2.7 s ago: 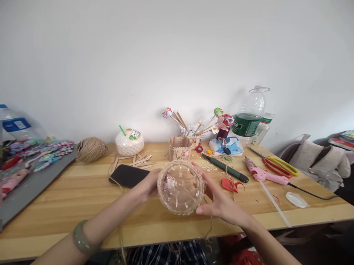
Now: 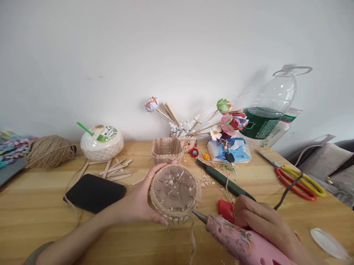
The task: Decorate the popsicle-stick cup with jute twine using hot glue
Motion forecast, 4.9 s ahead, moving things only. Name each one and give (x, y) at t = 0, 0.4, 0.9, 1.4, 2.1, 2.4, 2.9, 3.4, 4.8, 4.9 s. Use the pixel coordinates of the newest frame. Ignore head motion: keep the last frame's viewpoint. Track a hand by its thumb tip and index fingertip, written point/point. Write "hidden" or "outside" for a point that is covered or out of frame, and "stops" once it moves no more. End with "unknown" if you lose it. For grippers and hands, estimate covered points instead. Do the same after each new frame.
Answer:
round popsicle-stick cup: (175, 194) (177, 194) (177, 193) (177, 193) (177, 193) (176, 194) (175, 194) (175, 197) (170, 204) (170, 204)
pink hot glue gun: (243, 241) (237, 239) (237, 237) (243, 235) (252, 233) (254, 231) (256, 227) (250, 212) (235, 200) (235, 200)
length of jute twine: (192, 237) (192, 237) (192, 237) (192, 237) (192, 237) (192, 237) (192, 237) (192, 237) (191, 228) (191, 219)
left hand: (167, 227)/(167, 165) (172, 228)/(168, 165) (172, 227)/(168, 165) (172, 229)/(168, 165) (172, 228)/(168, 166) (171, 229)/(166, 167) (168, 228)/(165, 167) (164, 234)/(167, 168) (156, 225)/(164, 232) (155, 226)/(163, 233)
right hand: (240, 251)/(243, 239) (244, 263)/(241, 239) (242, 242)/(246, 237) unknown

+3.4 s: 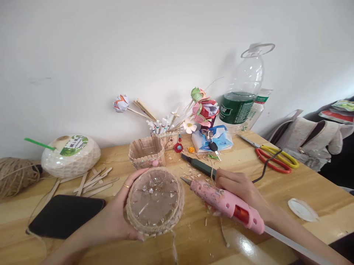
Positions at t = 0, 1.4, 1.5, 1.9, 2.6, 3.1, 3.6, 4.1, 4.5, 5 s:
round popsicle-stick cup: (155, 201) (149, 207) (149, 207) (149, 206) (149, 206) (150, 204) (151, 203) (146, 204) (136, 204) (133, 205)
pink hot glue gun: (226, 203) (205, 197) stops
length of jute twine: (174, 247) (161, 253) (160, 242) (170, 219) (172, 222) (171, 213) (170, 207) (164, 209) (148, 210) (145, 213)
left hand: (143, 245)/(146, 171) (127, 242)/(133, 250) (126, 243)/(132, 251) (123, 244)/(132, 248) (120, 242)/(138, 240) (118, 243)/(139, 244) (120, 240)/(140, 244) (111, 231)/(126, 244) (96, 221)/(107, 228) (59, 182)/(65, 205)
right hand: (210, 204)/(224, 199) outside (168, 244)/outside (174, 214)/(192, 237) (177, 216)/(193, 237) (173, 208)/(184, 218) (166, 202)/(183, 205) (161, 206)/(155, 177) (144, 211)/(149, 194) (142, 210)/(149, 196)

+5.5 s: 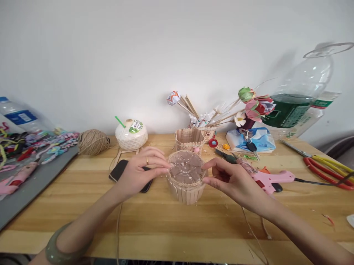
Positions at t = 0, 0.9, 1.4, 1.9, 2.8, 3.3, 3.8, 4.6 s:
round popsicle-stick cup: (186, 177) (188, 177) (190, 177) (193, 182) (203, 181) (205, 179) (222, 177) (224, 176)
pink hot glue gun: (267, 179) (267, 179) (267, 179) (267, 179) (259, 178) (313, 193) (303, 237) (297, 234)
length of jute twine: (201, 181) (200, 181) (201, 181) (205, 191) (260, 218) stops
left hand: (168, 168)/(170, 169) (181, 182)/(183, 186) (189, 182)/(185, 187) (184, 191)/(185, 180) (174, 174)/(161, 189) (206, 206)/(182, 151) (231, 205)/(196, 155) (231, 206)/(199, 156)
right hand: (201, 178)/(202, 173) (200, 178)/(202, 174) (201, 178)/(202, 174) (220, 182)/(214, 199) (283, 185)/(263, 170) (295, 185)/(289, 174) (296, 221)/(290, 227) (296, 209)/(299, 227)

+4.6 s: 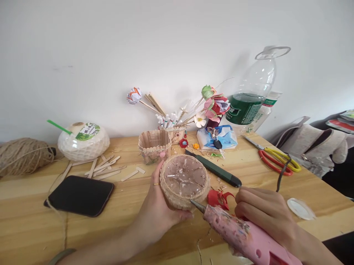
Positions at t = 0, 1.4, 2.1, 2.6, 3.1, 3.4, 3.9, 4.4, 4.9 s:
round popsicle-stick cup: (184, 183) (184, 183) (183, 184) (183, 184) (183, 184) (170, 187) (160, 188) (155, 192) (152, 191)
pink hot glue gun: (246, 237) (262, 236) (265, 230) (267, 224) (250, 197) (246, 176) (241, 179) stops
length of jute twine: (202, 239) (202, 239) (202, 239) (202, 239) (202, 239) (202, 239) (202, 239) (175, 223) (178, 204)
left hand: (192, 213)/(161, 161) (192, 210)/(163, 162) (189, 210)/(163, 164) (189, 208)/(163, 164) (191, 210)/(164, 164) (175, 211)/(152, 164) (156, 214)/(134, 161) (144, 201)/(152, 201) (144, 204)/(153, 204)
right hand: (245, 212)/(248, 228) (257, 207)/(261, 227) (258, 202)/(263, 221) (275, 204)/(270, 222) (237, 195)/(244, 195) (250, 179)/(247, 174) (254, 181)/(244, 172) (175, 245)/(176, 239) (184, 201)/(190, 216)

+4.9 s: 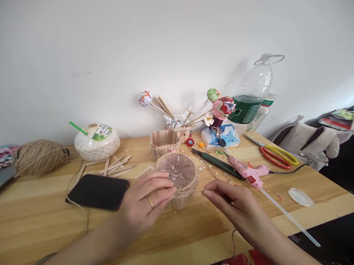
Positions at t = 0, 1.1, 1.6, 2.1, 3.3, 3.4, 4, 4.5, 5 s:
round popsicle-stick cup: (177, 180) (177, 178) (177, 178) (177, 177) (170, 183) (170, 183) (172, 185) (172, 184) (169, 188)
length of jute twine: (198, 192) (197, 182) (197, 178) (196, 173) (190, 182) (190, 183) (190, 182) (183, 188) (182, 189)
left hand: (169, 193)/(177, 192) (168, 203)/(180, 195) (167, 202)/(180, 194) (160, 195)/(176, 190) (157, 201)/(170, 194) (157, 200)/(171, 193) (158, 208)/(172, 184) (168, 216)/(178, 193) (158, 209)/(169, 179)
right hand: (201, 190)/(207, 204) (200, 179)/(204, 187) (199, 174)/(201, 179) (197, 169)/(203, 172) (192, 180)/(199, 185) (191, 179)/(199, 185) (191, 177)/(197, 181) (181, 184)/(190, 175) (183, 182)/(190, 175)

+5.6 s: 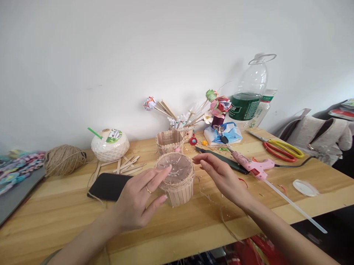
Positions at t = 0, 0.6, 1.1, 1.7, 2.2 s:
round popsicle-stick cup: (176, 179) (172, 184) (165, 190) stops
left hand: (162, 194)/(170, 168) (170, 205)/(154, 166) (153, 173)/(154, 164) (139, 154)/(140, 155) (153, 163)/(150, 170)
right hand: (199, 161)/(193, 162) (199, 183)/(189, 170) (204, 185)/(198, 182) (207, 188)/(202, 186) (194, 182)/(189, 185)

